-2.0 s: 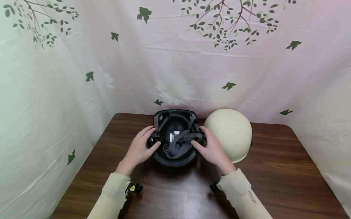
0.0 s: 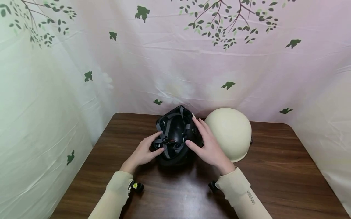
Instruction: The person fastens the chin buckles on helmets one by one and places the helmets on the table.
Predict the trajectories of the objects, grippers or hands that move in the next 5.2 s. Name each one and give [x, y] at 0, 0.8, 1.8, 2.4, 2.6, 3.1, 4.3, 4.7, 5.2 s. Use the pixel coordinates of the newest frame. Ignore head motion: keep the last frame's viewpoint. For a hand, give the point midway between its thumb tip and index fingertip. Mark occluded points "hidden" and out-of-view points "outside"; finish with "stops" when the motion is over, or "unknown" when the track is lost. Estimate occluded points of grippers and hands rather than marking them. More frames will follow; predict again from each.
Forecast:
left hand: [164, 141] [172, 144] [180, 127] [185, 129] [181, 128] [171, 126] [153, 122] stops
right hand: [193, 130] [184, 130] [184, 132] [188, 133] [189, 132] [188, 132] [189, 128] [189, 130] [188, 132]

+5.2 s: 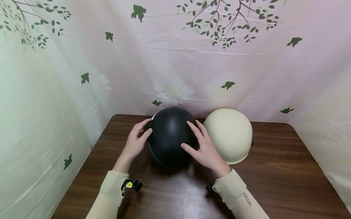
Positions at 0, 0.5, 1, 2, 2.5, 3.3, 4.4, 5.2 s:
cream helmet: [228, 136] [228, 136] [228, 136] [228, 136] [228, 136] [228, 136] [227, 139] [228, 145]
left hand: [153, 125] [156, 128] [158, 135] [163, 139] [168, 140] [173, 136] [194, 149] [212, 152]
right hand: [188, 134] [186, 137] [185, 139] [184, 141] [188, 142] [214, 128] [237, 129] [238, 136]

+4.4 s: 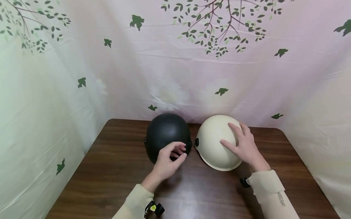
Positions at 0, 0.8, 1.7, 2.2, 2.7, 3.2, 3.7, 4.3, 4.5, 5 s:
cream helmet: [220, 142] [222, 149] [223, 153] [225, 152] [227, 149] [228, 147] [230, 146] [233, 146] [231, 146] [225, 143]
left hand: [189, 152] [206, 155] [209, 156] [209, 152] [211, 146] [213, 141] [217, 139] [215, 138] [207, 138] [196, 142]
right hand: [230, 133] [231, 140] [233, 144] [244, 143] [252, 140] [255, 141] [243, 141] [243, 139] [246, 139] [254, 143]

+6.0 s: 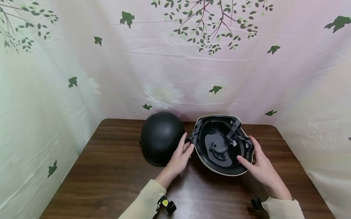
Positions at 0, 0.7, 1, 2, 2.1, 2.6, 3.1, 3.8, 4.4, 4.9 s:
left hand: [193, 139] [195, 130] [193, 127] [189, 122] [189, 122] [191, 124] [193, 126] [192, 125] [190, 125] [187, 120]
right hand: [249, 146] [249, 146] [247, 147] [228, 137] [223, 136] [214, 140] [213, 143] stops

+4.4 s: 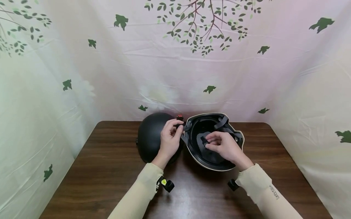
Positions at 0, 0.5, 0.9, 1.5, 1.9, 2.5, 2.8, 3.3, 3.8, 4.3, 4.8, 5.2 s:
left hand: [185, 125] [182, 120] [183, 120] [188, 124] [190, 129] [194, 132] [194, 132] [194, 133] stops
right hand: [209, 144] [207, 144] [204, 142] [205, 143] [205, 138] [207, 135] [208, 134] [206, 134] stops

